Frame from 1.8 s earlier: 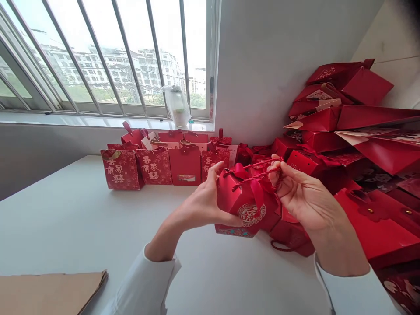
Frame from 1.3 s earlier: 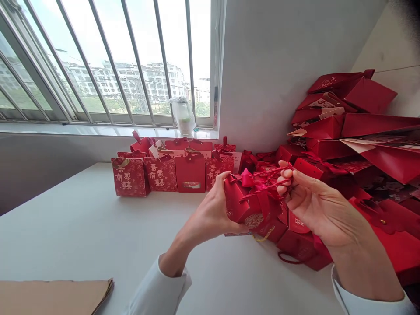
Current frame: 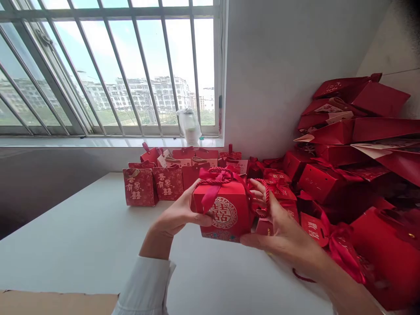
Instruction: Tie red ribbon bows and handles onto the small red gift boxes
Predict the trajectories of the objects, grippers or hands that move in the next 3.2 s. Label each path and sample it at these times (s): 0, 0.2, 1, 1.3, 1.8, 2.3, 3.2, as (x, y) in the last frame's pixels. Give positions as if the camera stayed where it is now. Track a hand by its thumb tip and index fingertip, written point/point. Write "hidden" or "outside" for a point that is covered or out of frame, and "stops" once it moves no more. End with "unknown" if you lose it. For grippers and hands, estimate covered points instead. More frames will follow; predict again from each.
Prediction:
red gift box with round gold emblem and bow: (222, 207) (224, 209) (204, 228) (204, 229) (206, 228) stops
left hand: (217, 224)/(216, 177) (215, 225)/(213, 176) (187, 232)/(196, 190) (207, 222)/(213, 215) (158, 212)/(170, 209) unknown
right hand: (241, 236)/(250, 179) (237, 238)/(255, 178) (236, 240)/(231, 231) (235, 241)/(229, 222) (217, 254)/(229, 202) (214, 252)/(226, 206) (214, 252)/(226, 208)

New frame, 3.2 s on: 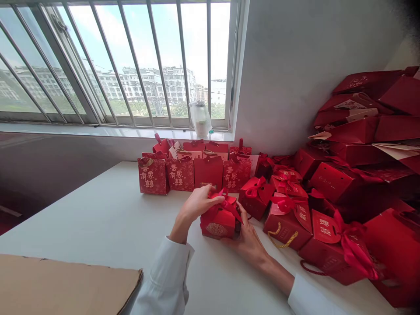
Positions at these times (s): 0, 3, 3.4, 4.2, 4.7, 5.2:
red gift box with ribbon and cord handles: (255, 198) (255, 198) (255, 198) (257, 196) (238, 215) (240, 240)
right hand: (224, 239)/(236, 200) (223, 269)/(213, 258) (221, 257)/(211, 251) (222, 247)/(221, 251) (242, 258)/(233, 265) (264, 226)/(262, 208)

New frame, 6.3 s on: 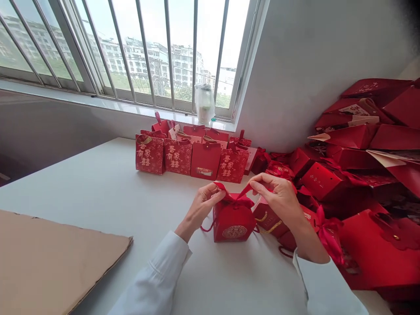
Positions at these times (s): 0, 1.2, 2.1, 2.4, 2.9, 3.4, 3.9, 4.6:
red gift box with ribbon and cord handles: (233, 218) (239, 216) (238, 215) (233, 222) (229, 222) stops
left hand: (228, 190)/(229, 197) (193, 177)/(187, 166) (235, 205)/(222, 208) (225, 203)/(217, 206) (219, 203)/(223, 199) (216, 206)/(217, 200) (221, 212)/(213, 212) (225, 207)/(209, 215)
right hand: (252, 182)/(249, 189) (311, 187)/(304, 185) (247, 191)/(246, 194) (247, 202)/(245, 204) (241, 209)/(236, 204) (251, 211)/(243, 198) (242, 213)/(240, 201) (242, 204)/(239, 211)

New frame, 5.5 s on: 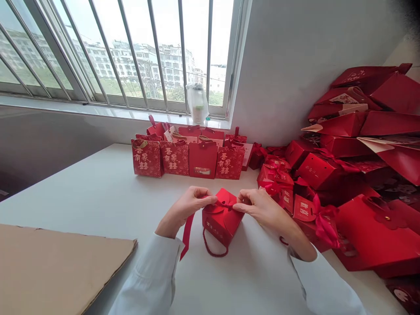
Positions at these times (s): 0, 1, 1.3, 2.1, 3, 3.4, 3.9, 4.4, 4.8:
left hand: (221, 198)/(213, 207) (218, 202)/(205, 213) (217, 207)/(213, 213) (233, 196)/(236, 198) (223, 202)/(213, 213) (236, 196)/(240, 194) (236, 193)/(238, 194) (232, 199)/(217, 202) (231, 210)/(220, 216)
right hand: (234, 205)/(241, 212) (239, 195)/(236, 195) (238, 197)/(234, 196) (237, 199)/(233, 200) (244, 203)/(237, 199) (243, 204)/(239, 200) (243, 204)/(238, 199) (244, 201)/(239, 198) (246, 196)/(240, 192)

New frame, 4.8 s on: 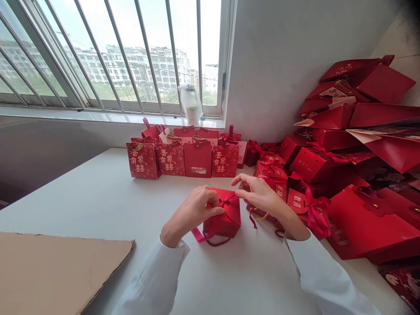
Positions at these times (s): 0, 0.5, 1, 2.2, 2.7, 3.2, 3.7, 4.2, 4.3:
red gift box with ribbon and cord handles: (222, 215) (222, 213) (223, 213) (224, 217) (224, 218) (223, 218) (226, 220) (230, 225) (231, 225)
left hand: (224, 207)/(214, 213) (214, 216)/(194, 220) (222, 227)/(207, 240) (231, 195)/(229, 199) (228, 200)/(230, 197) (228, 202)/(231, 204) (231, 206)/(224, 196) (238, 209)/(234, 209) (237, 208)/(232, 202)
right hand: (239, 192)/(233, 189) (234, 196)/(232, 193) (232, 198)/(228, 197) (233, 201)/(230, 198) (234, 201)/(229, 196) (237, 197)/(234, 192) (246, 197)/(244, 197) (243, 186)/(242, 191) (241, 188)/(240, 194)

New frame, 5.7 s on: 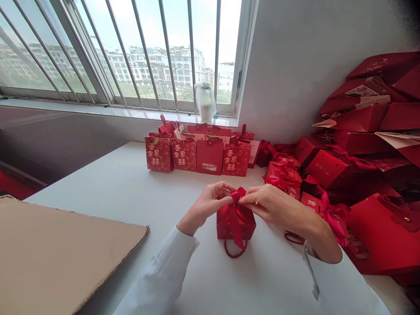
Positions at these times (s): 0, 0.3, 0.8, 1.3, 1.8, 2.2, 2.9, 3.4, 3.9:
left hand: (237, 198)/(239, 194) (239, 199)/(240, 193) (239, 198)/(239, 190) (232, 190)/(235, 187) (234, 197)/(234, 183) (238, 199)/(231, 181) (235, 201)/(228, 180) (237, 201)/(228, 178) (223, 197)/(218, 182)
right hand: (247, 203)/(247, 217) (245, 202)/(244, 206) (240, 205)/(241, 207) (239, 203)/(235, 204) (237, 200)/(236, 203) (236, 199)/(244, 204) (250, 210)/(255, 214) (237, 190)/(236, 191) (241, 199)/(236, 192)

